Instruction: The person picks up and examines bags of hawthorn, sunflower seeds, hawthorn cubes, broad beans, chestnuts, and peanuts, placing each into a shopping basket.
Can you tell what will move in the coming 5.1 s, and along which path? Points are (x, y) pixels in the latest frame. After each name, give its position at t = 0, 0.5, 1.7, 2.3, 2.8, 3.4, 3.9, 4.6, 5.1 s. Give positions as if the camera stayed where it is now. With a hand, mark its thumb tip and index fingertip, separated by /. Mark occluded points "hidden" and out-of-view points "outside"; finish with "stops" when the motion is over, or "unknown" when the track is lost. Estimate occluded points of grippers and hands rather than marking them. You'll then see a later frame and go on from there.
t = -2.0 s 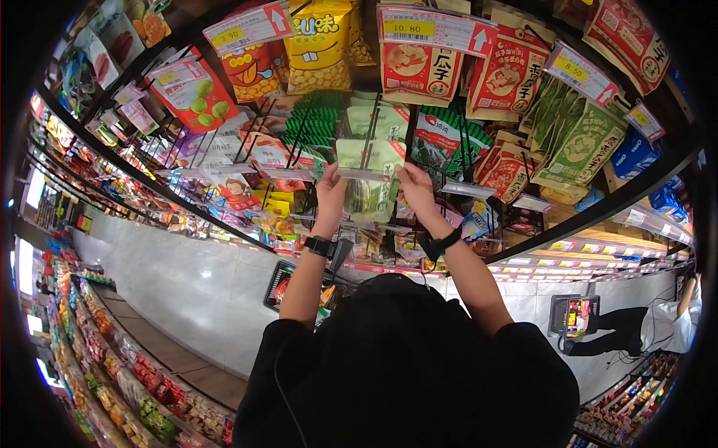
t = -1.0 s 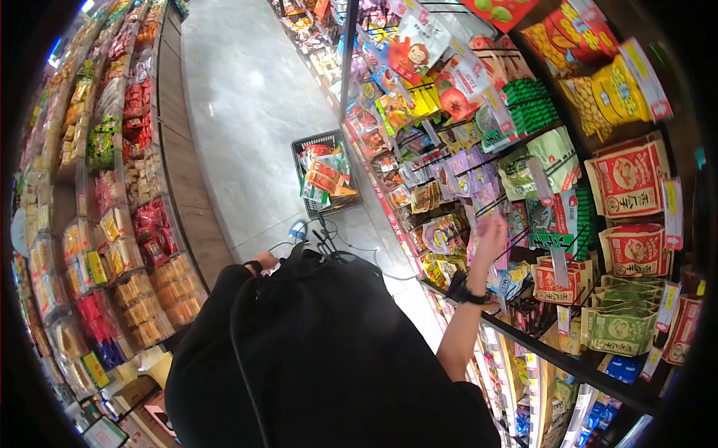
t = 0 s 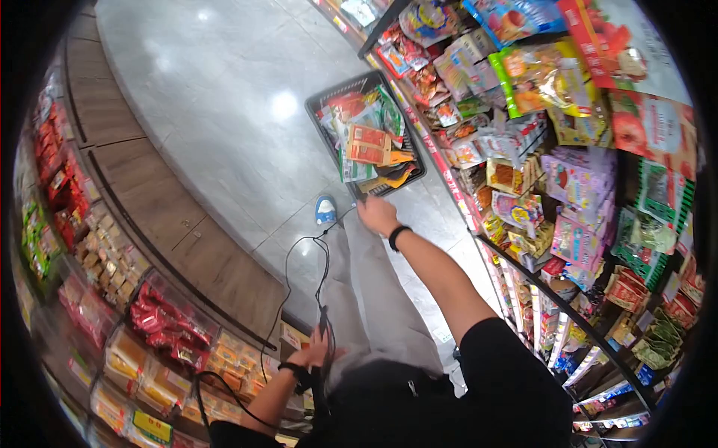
red and tan sunflower seed bag: (369, 146) (370, 141) (546, 425) outside (567, 435) (609, 402) (602, 373) (603, 354) (604, 326)
left hand: (347, 350)/(326, 322) (347, 352)/(327, 327) (603, 418)/(591, 411) outside outside/(588, 444) (615, 432)/(635, 397) (614, 392)/(627, 372) (614, 366)/(615, 354) (613, 339)/(618, 327)
right hand: (359, 205)/(368, 208) (351, 154)/(357, 158) outside outside outside (591, 431)/(613, 401) (596, 399)/(609, 382) (599, 376)/(600, 363) (601, 346)/(601, 335)

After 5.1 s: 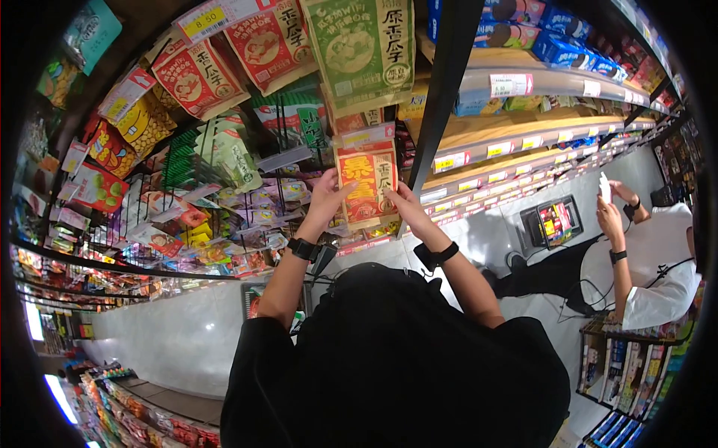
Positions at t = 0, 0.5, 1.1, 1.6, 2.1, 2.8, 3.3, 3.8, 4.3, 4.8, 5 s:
red and tan sunflower seed bag: (368, 183) (370, 169) (374, 170) (367, 155) (360, 137) stops
white and red hawthorn bag with monkey: hidden hidden hidden hidden hidden (261, 311) (261, 311) (261, 311) (258, 312) (249, 315) (223, 325)
left hand: (356, 183)/(350, 169) (357, 171)/(348, 156) (358, 169)/(350, 151) (349, 148)/(340, 134) (342, 165)/(323, 152) (285, 392)/(289, 388) (286, 402)/(292, 401) (271, 392)/(270, 387) (263, 400)/(263, 393) stops
right hand: (387, 190)/(384, 183) (390, 172)/(386, 170) (390, 174)/(387, 172) (388, 169)/(388, 162) (373, 278)/(366, 278) (308, 372)/(313, 368) (267, 369)/(269, 369) (254, 331)/(260, 330) (257, 325)/(262, 323) (244, 316)/(247, 316) (216, 331)/(220, 330)

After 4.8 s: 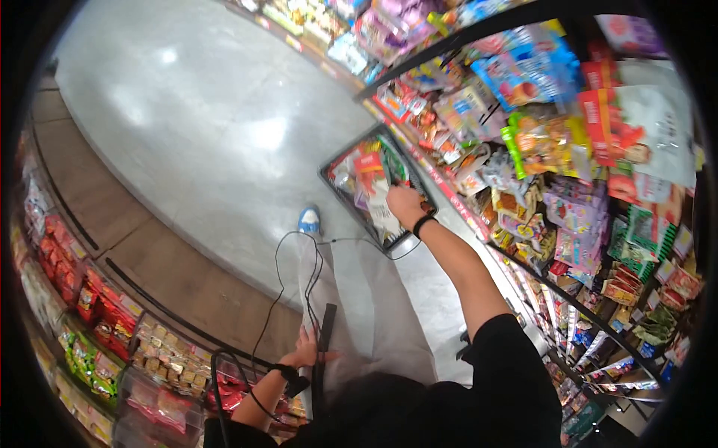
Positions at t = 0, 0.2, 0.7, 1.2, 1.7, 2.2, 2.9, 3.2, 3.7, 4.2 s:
white and red hawthorn bag with monkey: (375, 185) (393, 204) (524, 372) (545, 444) outside outside outside (539, 443) (603, 277) (607, 189)
left hand: (338, 357)/(309, 323) (328, 345)/(316, 316) (388, 374)/(386, 335) outside/(561, 436) unknown
right hand: (393, 197)/(393, 199) (418, 237)/(423, 239) (547, 414)/(540, 415) outside outside outside outside outside (623, 324)/(610, 295) (640, 261)/(638, 236)

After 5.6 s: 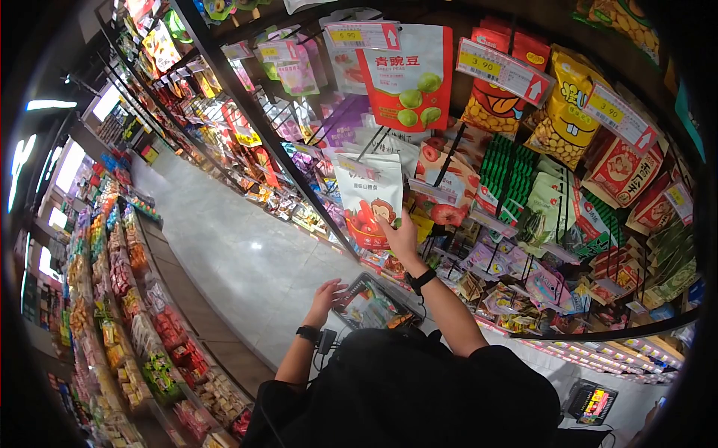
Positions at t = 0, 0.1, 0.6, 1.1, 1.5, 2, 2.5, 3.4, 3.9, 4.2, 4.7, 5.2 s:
white and red hawthorn bag with monkey: (370, 202) (369, 206) (362, 211) (368, 208) (368, 207) (362, 211) (379, 199) (372, 193) (377, 193) (373, 188) (377, 183) (362, 191)
left hand: (335, 284)/(341, 280) (336, 286)/(343, 282) (345, 292)/(351, 289) (343, 292)/(352, 291) (343, 294)/(352, 292) (343, 295)/(352, 293) (341, 297)/(350, 295) (314, 307)/(323, 304) (257, 330)/(265, 326) (251, 332)/(259, 328) (248, 342)/(255, 337) (250, 343)/(256, 338)
right hand: (380, 219)/(391, 209) (379, 221)/(389, 211) (375, 230)/(387, 220) (375, 224)/(387, 215) (376, 217)/(388, 211) (372, 223)/(382, 213) (386, 210)/(399, 204) (373, 223)/(396, 218) (365, 256)/(375, 257) (363, 216)/(362, 222) (359, 209)/(355, 217) (355, 203)/(347, 210)

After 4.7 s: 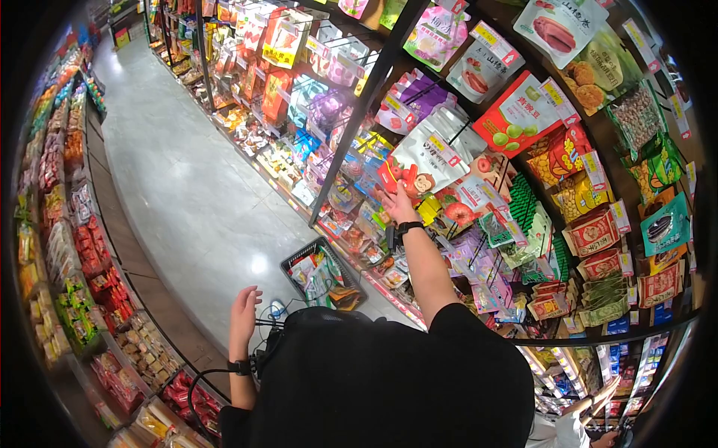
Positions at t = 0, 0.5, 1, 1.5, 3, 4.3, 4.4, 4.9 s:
purple and white hawthorn cube bag: hidden hidden hidden hidden hidden (307, 267) (310, 273) (327, 268)
right hand: (401, 180)/(387, 184) (425, 176)/(405, 177) (454, 144)/(443, 141) (460, 132)/(449, 129) (327, 293)/(327, 298) (315, 278)/(317, 278) (320, 279)/(320, 281) (356, 324)/(351, 321)

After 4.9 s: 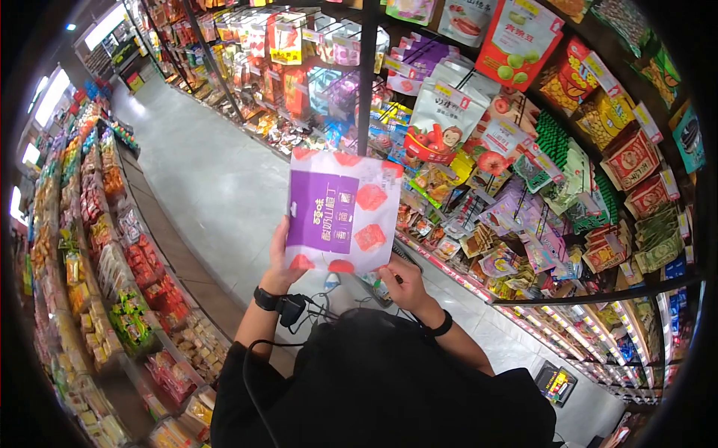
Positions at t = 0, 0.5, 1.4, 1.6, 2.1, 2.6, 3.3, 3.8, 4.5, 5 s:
purple and white hawthorn cube bag: (342, 213) (290, 168) (350, 125) (355, 116) (349, 100) (371, 104) (395, 116) (383, 99) (396, 98) (392, 92)
left hand: (283, 224)/(312, 212) (294, 125)/(286, 133) (360, 82)/(364, 82) (382, 78)/(385, 79) (366, 58)/(396, 73) (364, 90)/(369, 89) (379, 108)/(379, 115) (364, 89)/(372, 85) (381, 80)/(378, 78) (383, 77)/(384, 73)
right hand: (381, 270)/(377, 269) (361, 170)/(354, 159) (383, 173)/(380, 166) (379, 155)/(377, 149) (378, 129)/(374, 120) (380, 119)/(365, 121) (391, 129)/(404, 134) (383, 108)/(394, 110) (405, 106)/(400, 111) (409, 104)/(400, 107)

